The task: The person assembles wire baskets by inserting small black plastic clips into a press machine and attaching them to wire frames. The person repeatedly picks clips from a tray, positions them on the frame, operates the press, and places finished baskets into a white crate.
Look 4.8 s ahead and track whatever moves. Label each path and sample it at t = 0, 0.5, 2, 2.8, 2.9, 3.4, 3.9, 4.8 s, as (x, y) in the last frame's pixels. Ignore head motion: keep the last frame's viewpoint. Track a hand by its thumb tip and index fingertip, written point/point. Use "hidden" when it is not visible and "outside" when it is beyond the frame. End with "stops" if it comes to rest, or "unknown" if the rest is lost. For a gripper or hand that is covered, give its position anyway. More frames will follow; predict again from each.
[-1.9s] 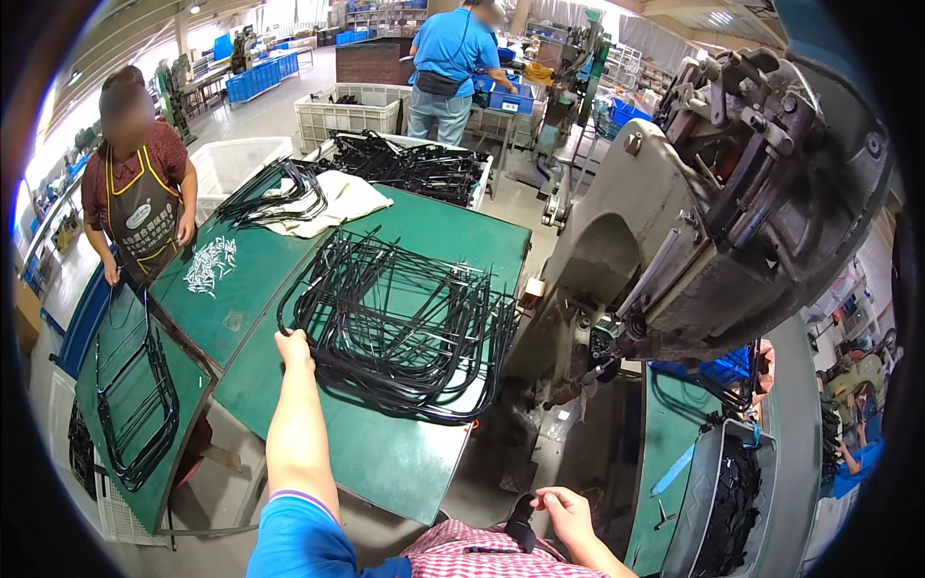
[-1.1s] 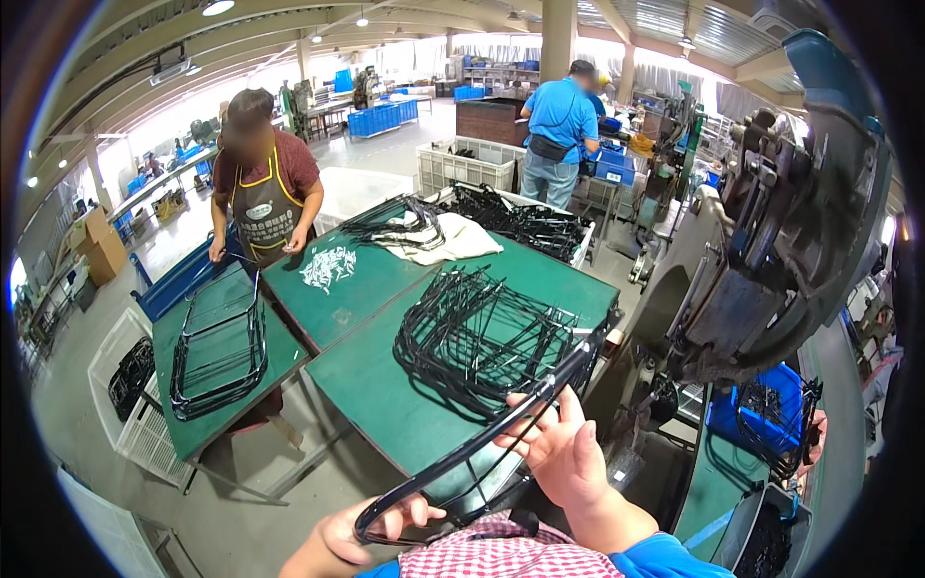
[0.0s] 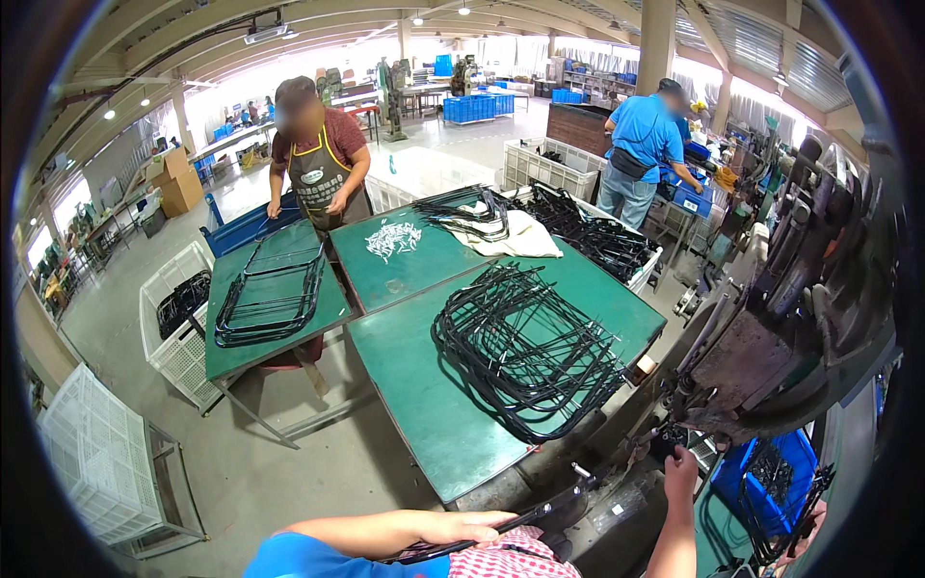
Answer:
black U-shaped wire basket frame: (488, 529) (529, 510) (578, 477) (566, 479) (568, 486) (564, 500) (568, 506) (570, 474)
left hand: (498, 537)/(524, 528) (524, 531)/(542, 520) (557, 489)/(574, 488) (540, 480)/(564, 473) (538, 478)/(566, 472) (551, 482)/(573, 467) (559, 480)/(574, 479) (544, 478)/(563, 477)
right hand: (668, 459)/(676, 450) (661, 446)/(667, 436) (656, 446)/(663, 437) (639, 433)/(653, 424) (641, 460)/(678, 447) outside outside outside

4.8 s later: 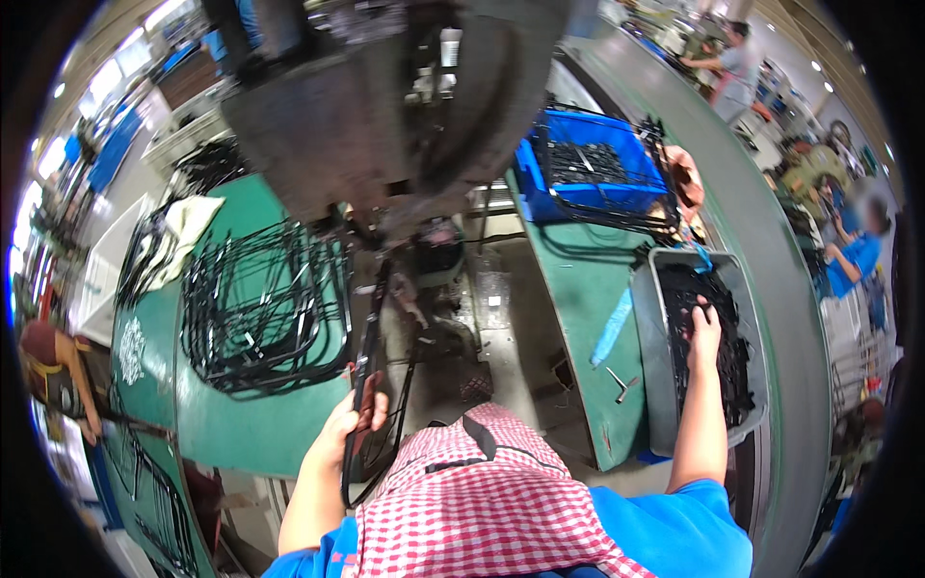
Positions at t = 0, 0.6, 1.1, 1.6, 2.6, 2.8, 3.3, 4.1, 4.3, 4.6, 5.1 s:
black U-shaped wire basket frame: (376, 379) (374, 383) (375, 387) (369, 384) (505, 437) (516, 412) (384, 377) (372, 367) (375, 368) (379, 364) (380, 360)
flat black plate with holes: (702, 306) (399, 264) (403, 273) (400, 269) (391, 390) hidden hidden hidden hidden hidden hidden
left hand: (352, 417)/(382, 378) (362, 416)/(391, 384) (366, 415)/(389, 393) (361, 419)/(386, 391) (447, 447)/(409, 412) (537, 469)/(495, 418) (397, 443)/(405, 403) (376, 424)/(390, 384) (382, 422)/(391, 384) (380, 421)/(386, 384) (383, 421)/(385, 379)
right hand: (693, 309)/(695, 298) (407, 260)/(402, 223) (411, 251)/(400, 234) (420, 243)/(413, 232) (628, 453)/(592, 440) (518, 417)/(503, 404) (373, 343)/(375, 349) (440, 292)/(426, 309) (451, 248)/(461, 233) (454, 239)/(460, 227) (397, 248)/(398, 246)

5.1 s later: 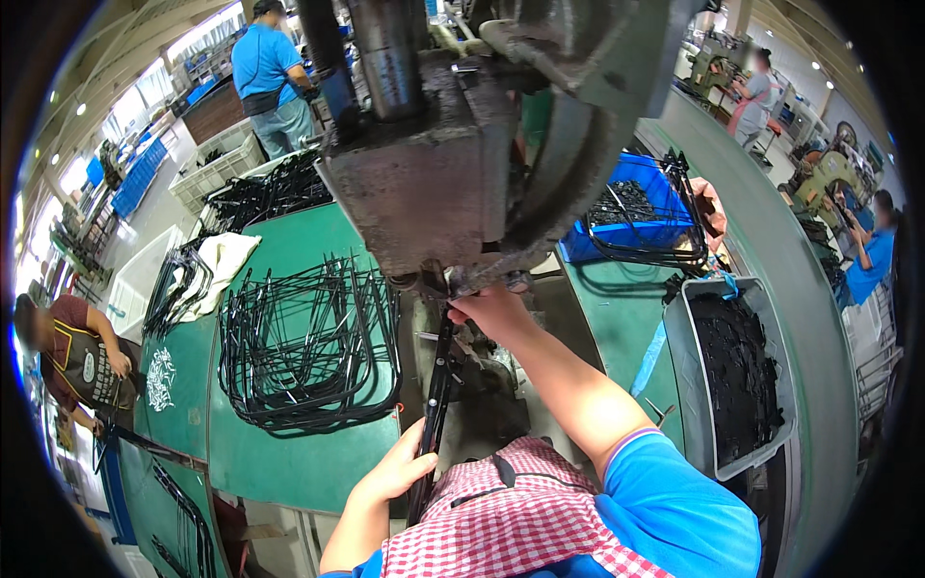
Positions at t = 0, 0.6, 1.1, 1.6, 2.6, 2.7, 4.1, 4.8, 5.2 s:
black U-shaped wire basket frame: (437, 402) (511, 435) (542, 431) (534, 435) (418, 442) (407, 439) (416, 438) (831, 315) (760, 189)
flat black plate with holes: hidden hidden hidden hidden hidden hidden hidden (707, 112) (615, 9)
flat black plate with holes: hidden hidden hidden (681, 347) (461, 308) (452, 312) (437, 312) (827, 144) (883, 230)
left hand: (443, 459)/(439, 419) (444, 454)/(432, 415) (458, 440)/(448, 407) (459, 444)/(442, 412) (435, 449)/(440, 411) (432, 448)/(439, 409) (426, 459)/(435, 415) (700, 396)/(713, 271) (606, 237)/(600, 223)
right hand: (453, 295)/(453, 293) (645, 328)/(644, 316) (681, 374)/(693, 355) (676, 361)/(693, 350) (485, 318)/(482, 315) (478, 318)/(473, 316) (511, 431)/(504, 428) (609, 451)/(597, 418) (798, 339)/(793, 323)

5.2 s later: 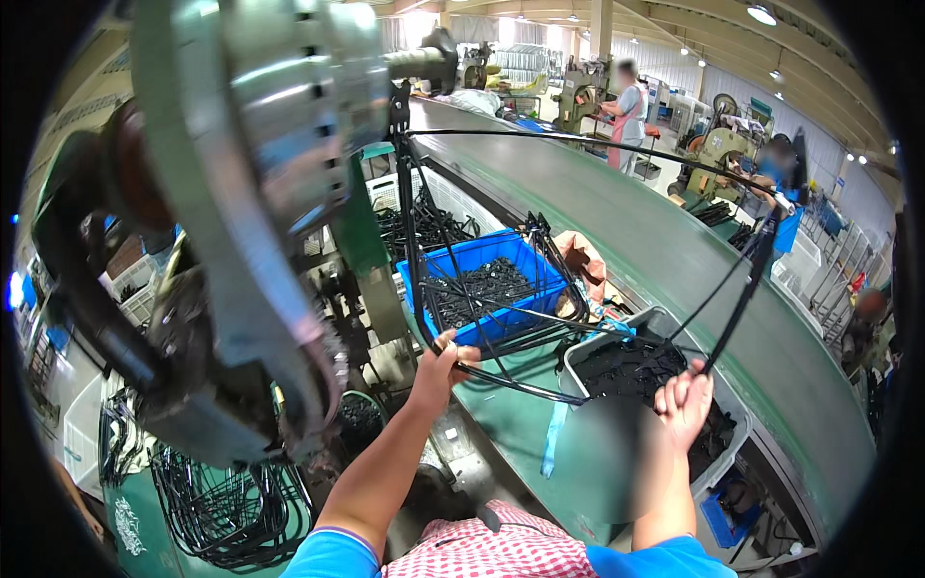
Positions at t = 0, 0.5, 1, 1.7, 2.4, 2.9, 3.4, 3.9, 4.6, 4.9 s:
black U-shaped wire basket frame: (571, 275) (506, 272) (493, 283) (460, 359) stops
black U-shaped wire basket frame: hidden hidden hidden (220, 503) (181, 495) outside outside (343, 562) (333, 558) (330, 551)
flat black plate with holes: (399, 108) (410, 232) hidden hidden hidden hidden hidden hidden hidden hidden
flat black plate with holes: (782, 207) (549, 195) (535, 215) hidden hidden hidden hidden hidden hidden hidden
left hand: (452, 349)/(448, 333) (451, 345)/(450, 356) (461, 373)/(450, 367) (217, 562)/(212, 559) outside/(152, 561) unknown
right hand: (699, 377)/(689, 361) (578, 280)/(577, 276) (552, 315)/(564, 291) (290, 503)/(287, 484) (308, 506)/(301, 495) (381, 537)/(376, 530) (337, 525)/(334, 513) (320, 486)/(334, 480) (354, 401)/(353, 388) (362, 389)/(361, 377)

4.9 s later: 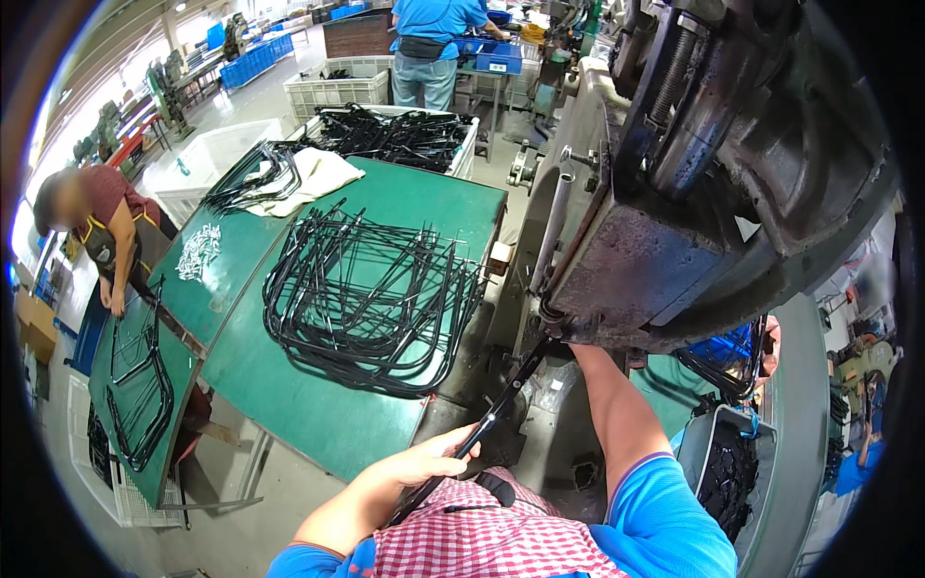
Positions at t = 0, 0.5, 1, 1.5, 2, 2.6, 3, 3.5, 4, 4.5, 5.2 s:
black U-shaped wire basket frame: (477, 431) (469, 421) (476, 448) (492, 463) (504, 465) (497, 452) (465, 433) (461, 433) (465, 436) (434, 480) (579, 535)
flat black plate with holes: hidden hidden hidden hidden (690, 468) (675, 409) (537, 344) (526, 338) (529, 341) (520, 392) (424, 425)
left hand: (468, 469)/(484, 444) (453, 461)/(475, 423) (451, 457)/(469, 417) (466, 461)/(475, 419) (475, 460)/(486, 420) (470, 464)/(481, 423) (460, 453)/(473, 422) (461, 448)/(479, 424) (467, 450)/(481, 434) (414, 513)/(450, 478) (458, 497)/(462, 467)
right hand: (568, 303)/(576, 293) (541, 338)/(542, 338) (551, 346)/(556, 330) (699, 476)/(709, 479) (699, 469)/(696, 474) (686, 418)/(685, 407) (562, 328)/(557, 331) (546, 326)/(555, 310) (548, 324)/(559, 303) (575, 418)/(559, 422) (707, 564)/(681, 537)

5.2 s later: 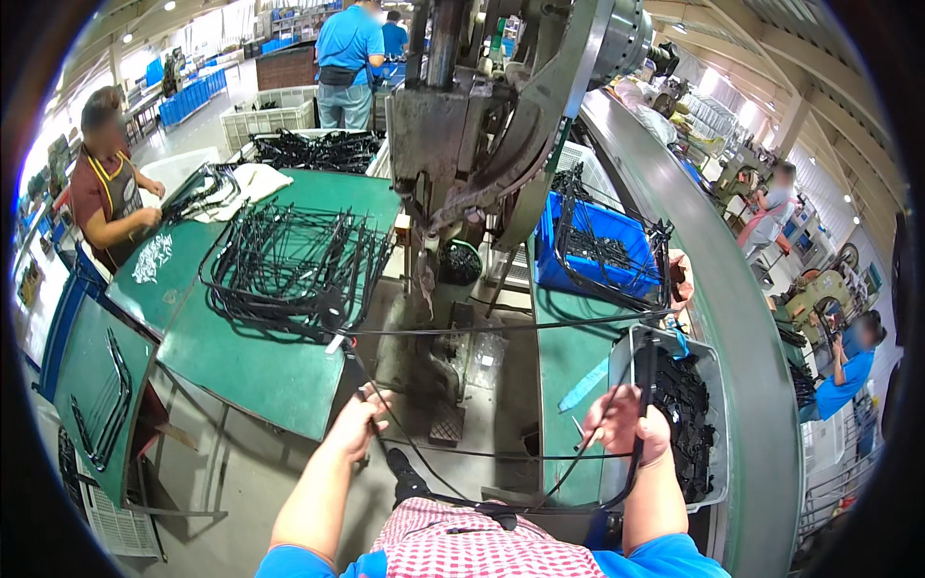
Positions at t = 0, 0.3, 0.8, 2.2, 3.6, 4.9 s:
black U-shaped wire basket frame: (491, 416) (472, 422) (378, 348) (370, 325) (394, 365) (392, 363)
left hand: (379, 413)/(383, 391) (467, 468)/(453, 420) (374, 395)/(386, 360) (339, 358)/(371, 347) (352, 356)/(375, 342) (366, 371)/(376, 346)
right hand: (647, 426)/(600, 399) (472, 417)/(459, 409) (387, 327)/(382, 339) (452, 263)/(461, 254) (460, 286)/(475, 271) (630, 378)/(619, 383)

